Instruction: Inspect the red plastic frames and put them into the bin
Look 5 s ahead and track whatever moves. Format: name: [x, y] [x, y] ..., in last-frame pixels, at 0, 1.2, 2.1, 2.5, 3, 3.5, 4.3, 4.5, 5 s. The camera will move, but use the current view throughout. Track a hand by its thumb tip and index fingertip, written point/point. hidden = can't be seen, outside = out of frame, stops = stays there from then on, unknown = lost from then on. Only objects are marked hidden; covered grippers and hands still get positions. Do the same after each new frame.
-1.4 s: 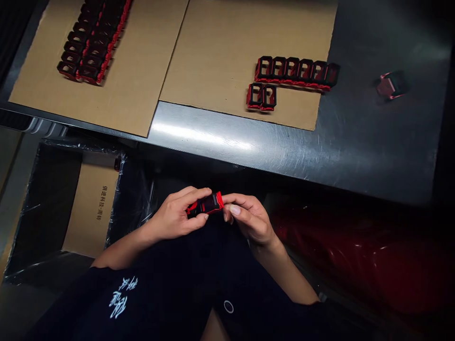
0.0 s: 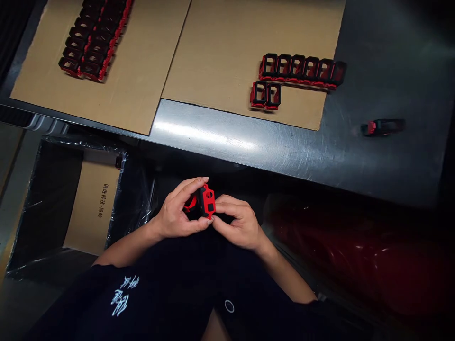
red and black plastic frame: [207, 202] [214, 204] [217, 215] [212, 211] [215, 213] [213, 212] [202, 204] [203, 207] [206, 213]
red and black plastic frame: [191, 205] [200, 212] [196, 212] [192, 206] [197, 212] [196, 210] [188, 207] [189, 209] [192, 219]
left hand: [212, 219]/[207, 179] [210, 213]/[208, 195] [216, 247]/[196, 182] [211, 242]/[191, 174] [219, 243]/[201, 182] [213, 236]/[208, 179] [205, 231]/[202, 190] [210, 233]/[200, 193] [212, 225]/[205, 210]
right hand: [211, 214]/[204, 215] [210, 213]/[214, 206] [225, 211]/[214, 206] [224, 210]/[210, 203] [223, 211]/[207, 203] [220, 212]/[217, 208] [222, 206]/[214, 198] [216, 209]/[209, 201] [211, 210]/[203, 208]

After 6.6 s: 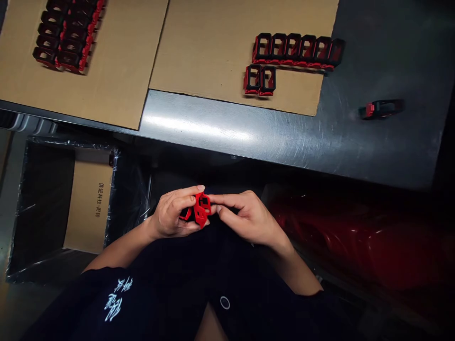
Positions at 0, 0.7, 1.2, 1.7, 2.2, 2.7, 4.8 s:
red and black plastic frame: [202, 208] [204, 213] [204, 216] [206, 220] [206, 221] [202, 213] [106, 166]
left hand: [209, 225]/[200, 202] [211, 229]/[203, 203] [210, 233]/[205, 207] [210, 234]/[208, 208] [209, 235]/[210, 208] [208, 238]/[201, 197] [106, 156]/[105, 158]
right hand: [213, 207]/[199, 204] [206, 203]/[200, 211] [212, 207]/[211, 225] [215, 212]/[215, 226] [214, 213]/[210, 225] [216, 211]/[199, 211] [198, 195]/[198, 192]

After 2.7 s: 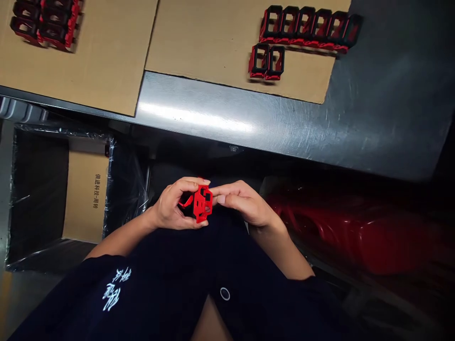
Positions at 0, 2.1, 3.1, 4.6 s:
red and black plastic frame: [203, 204] [102, 156] [97, 147] [97, 147]
red and black plastic frame: [186, 203] hidden [204, 179] [203, 191]
left hand: [208, 228]/[201, 187] [102, 146]/[101, 148] [197, 168]/[208, 159] [203, 204]/[212, 168]
right hand: [217, 202]/[199, 202] [198, 185]/[198, 183] [196, 198]/[203, 191] [223, 184]/[207, 190]

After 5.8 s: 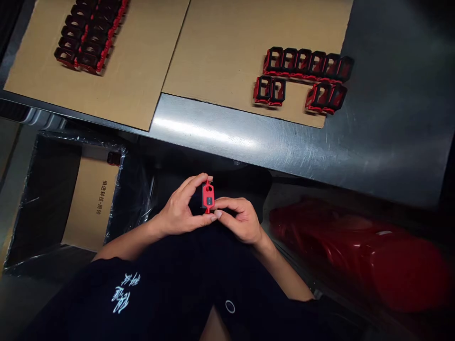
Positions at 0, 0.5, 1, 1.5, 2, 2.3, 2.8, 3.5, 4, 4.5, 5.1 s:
red and black plastic frame: [208, 197] [209, 198] [213, 203] [213, 202] [212, 201] [219, 209] [217, 203] [216, 200] [214, 203] [213, 196] [203, 199]
left hand: [215, 217]/[210, 174] [215, 223]/[207, 173] [214, 214]/[211, 177] [214, 217]/[206, 176] [210, 209]/[201, 200] [214, 219]/[193, 208] [217, 221]/[201, 170] [219, 214]/[210, 167] [214, 214]/[207, 183] [209, 214]/[213, 178] [206, 222]/[205, 184]
right hand: [213, 211]/[205, 209] [216, 210]/[211, 208] [219, 208]/[212, 202] [221, 203]/[213, 197] [207, 209]/[209, 197] [219, 210]/[212, 197] [221, 198]/[214, 197] [220, 188]/[214, 196] [219, 192]/[208, 193] [208, 204]/[208, 201] [216, 206]/[211, 195]

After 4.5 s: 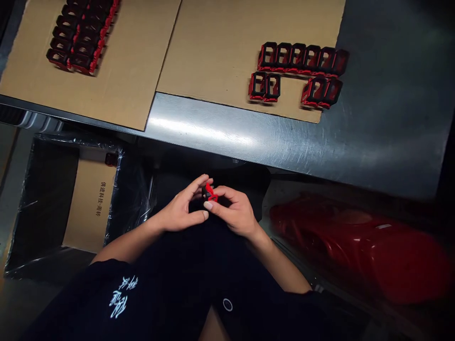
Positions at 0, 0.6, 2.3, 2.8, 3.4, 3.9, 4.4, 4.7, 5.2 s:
red and black plastic frame: [209, 194] [199, 198] hidden hidden hidden [102, 157] stops
red and black plastic frame: [313, 92] [313, 92] [313, 92] [313, 92] [313, 89] [219, 160] [198, 190] [194, 199] [193, 202]
red and black plastic frame: [331, 93] [331, 93] [331, 93] [331, 93] [328, 88] [231, 157] [212, 192] stops
left hand: [207, 213]/[210, 176] [203, 220]/[201, 183] unknown
right hand: [205, 202]/[205, 200] [213, 204]/[208, 194] [205, 196]/[206, 192] [201, 192]/[202, 189] [302, 102]/[314, 87] [222, 177]/[222, 170] [198, 215]/[214, 163] [198, 215]/[206, 172] [201, 211]/[207, 174]

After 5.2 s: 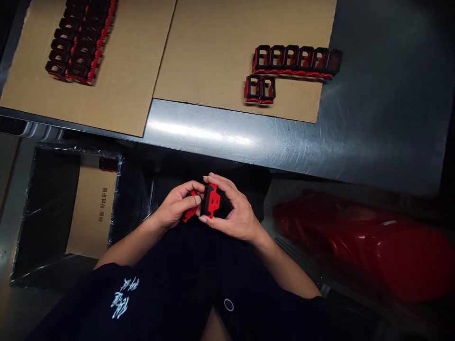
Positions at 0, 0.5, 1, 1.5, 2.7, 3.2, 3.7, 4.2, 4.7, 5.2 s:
red and black plastic frame: [211, 200] [210, 200] [208, 200] [211, 205] [207, 203] [206, 203] [211, 202] [214, 211] [207, 210] [209, 200]
left hand: [204, 197]/[205, 193] [210, 212]/[211, 196] [204, 214]/[210, 190] [204, 217]/[208, 191] [211, 221]/[205, 180] [209, 217]/[205, 181] [208, 213]/[201, 181] [212, 223]/[207, 193] [216, 236]/[201, 185] [212, 221]/[204, 182]
right hand: [201, 215]/[205, 178] [202, 214]/[204, 181] [227, 205]/[216, 202] [213, 212]/[212, 214] [207, 217]/[201, 218] [216, 201]/[211, 199] [201, 211]/[203, 195] [212, 218]/[206, 202] [213, 209]/[204, 209] [214, 203]/[207, 199]

